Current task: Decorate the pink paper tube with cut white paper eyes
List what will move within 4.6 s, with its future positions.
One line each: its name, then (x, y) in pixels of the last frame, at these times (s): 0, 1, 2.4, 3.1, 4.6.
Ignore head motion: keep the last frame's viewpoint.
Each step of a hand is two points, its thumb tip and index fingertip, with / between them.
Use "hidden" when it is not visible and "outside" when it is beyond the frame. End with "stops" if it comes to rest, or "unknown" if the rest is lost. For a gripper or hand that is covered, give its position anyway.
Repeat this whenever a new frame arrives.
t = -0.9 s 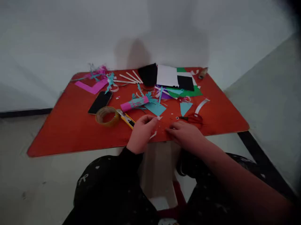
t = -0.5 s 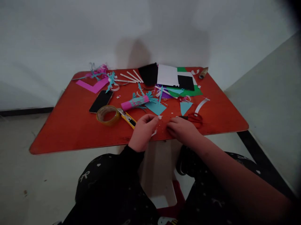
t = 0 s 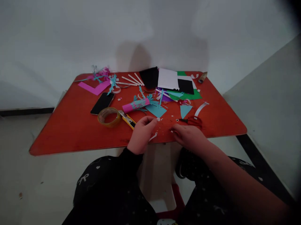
small white paper eye: (159, 119) (162, 121) (161, 120) (162, 120) (167, 117)
left hand: (163, 118)/(156, 123) (164, 119)/(158, 124) (163, 122)/(160, 125) (164, 122)/(161, 126) (167, 117)/(165, 117)
right hand: (175, 133)/(172, 131) (173, 119)/(179, 117) (163, 122)/(168, 117) (163, 122)/(168, 116) (172, 118)/(172, 115)

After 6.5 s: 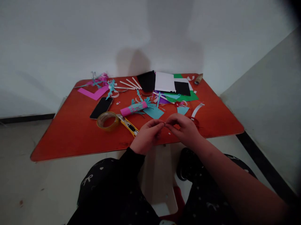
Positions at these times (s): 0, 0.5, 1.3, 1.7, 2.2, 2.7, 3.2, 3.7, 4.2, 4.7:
small white paper eye: (165, 124) (166, 125) (166, 126) (165, 127) (165, 126) (164, 123) (158, 122) (153, 122) stops
left hand: (166, 124)/(163, 125) (167, 125)/(165, 126) (168, 127)/(164, 128) (167, 128)/(166, 128) (166, 127)/(164, 127) (164, 123)/(162, 125) (160, 121)/(158, 125) (154, 121)/(152, 125) (151, 124)/(150, 126) (151, 125)/(152, 126)
right hand: (167, 124)/(167, 126) (168, 125)/(167, 126) (167, 125)/(168, 127) (168, 126)/(167, 126) (166, 127)/(166, 121) (167, 124)/(164, 120) (161, 126)/(157, 124) (158, 123)/(155, 122) (154, 124)/(152, 126) (153, 125)/(151, 126)

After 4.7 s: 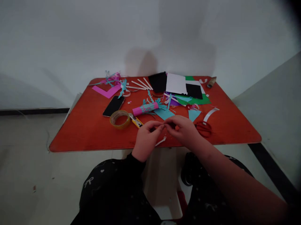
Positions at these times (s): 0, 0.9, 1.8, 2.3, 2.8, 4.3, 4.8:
left hand: (164, 126)/(165, 127) (166, 127)/(167, 127) (166, 125)/(165, 125) (167, 125)/(166, 126) (167, 123)/(165, 125) (166, 123)/(164, 125) (152, 117)/(155, 115)
right hand: (166, 126)/(164, 127) (168, 126)/(167, 127) (169, 124)/(167, 125) (169, 125)/(167, 125) (168, 124)/(167, 123) (167, 123)/(168, 124) (170, 117)/(171, 119)

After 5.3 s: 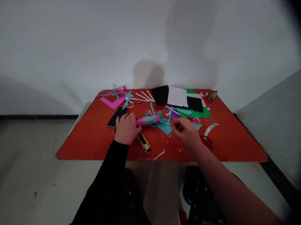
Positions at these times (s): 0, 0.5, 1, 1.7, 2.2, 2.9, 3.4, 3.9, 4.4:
pink paper tube with teal fringe: (148, 120) (149, 116) (157, 121) stops
small white paper eye: hidden hidden hidden hidden (161, 128) (148, 115) (145, 116) (145, 120) (146, 119)
left hand: (138, 126)/(137, 120) (139, 122)/(139, 114) (146, 124)/(145, 114) (151, 125)/(153, 118) (161, 128)/(159, 132) (148, 114)/(144, 117) (145, 116)/(142, 118) (145, 119)/(143, 121) (146, 119)/(143, 122)
right hand: (173, 126)/(174, 128) (171, 125)/(173, 128) (172, 124)/(173, 126) (166, 122)/(166, 124) (163, 132)/(161, 133) (181, 113)/(177, 112) (164, 128)/(166, 123) stops

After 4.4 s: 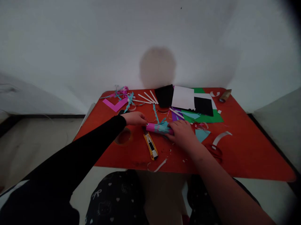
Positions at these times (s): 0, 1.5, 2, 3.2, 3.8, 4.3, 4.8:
left hand: (148, 125)/(145, 126) (147, 124)/(146, 120) (147, 124)/(147, 121) (151, 122)/(147, 122) (151, 122)/(147, 124) unknown
right hand: (167, 134)/(169, 128) (166, 133)/(169, 128) (166, 133)/(169, 128) (166, 133)/(169, 128) (166, 133)/(169, 128) (190, 122)/(187, 116) (199, 145)/(197, 146)

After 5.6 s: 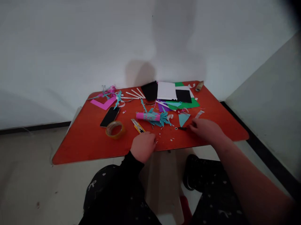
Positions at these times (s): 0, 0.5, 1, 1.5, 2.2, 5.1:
white paper strip: (199, 114) (197, 117) (199, 113) (208, 105) (174, 120) (157, 148)
red-handled scissors: (183, 129) (183, 129) (183, 129) (183, 129) hidden (197, 120)
left hand: (155, 141)/(153, 143) (158, 135)/(157, 137) (149, 126)/(152, 125) (153, 132)/(153, 132) (168, 130)/(165, 120) (159, 153)/(158, 145)
right hand: (191, 126)/(195, 129) (200, 113)/(203, 113) (203, 110)/(202, 110) (207, 106)/(207, 104) (174, 122)/(174, 119) (197, 123)/(202, 123)

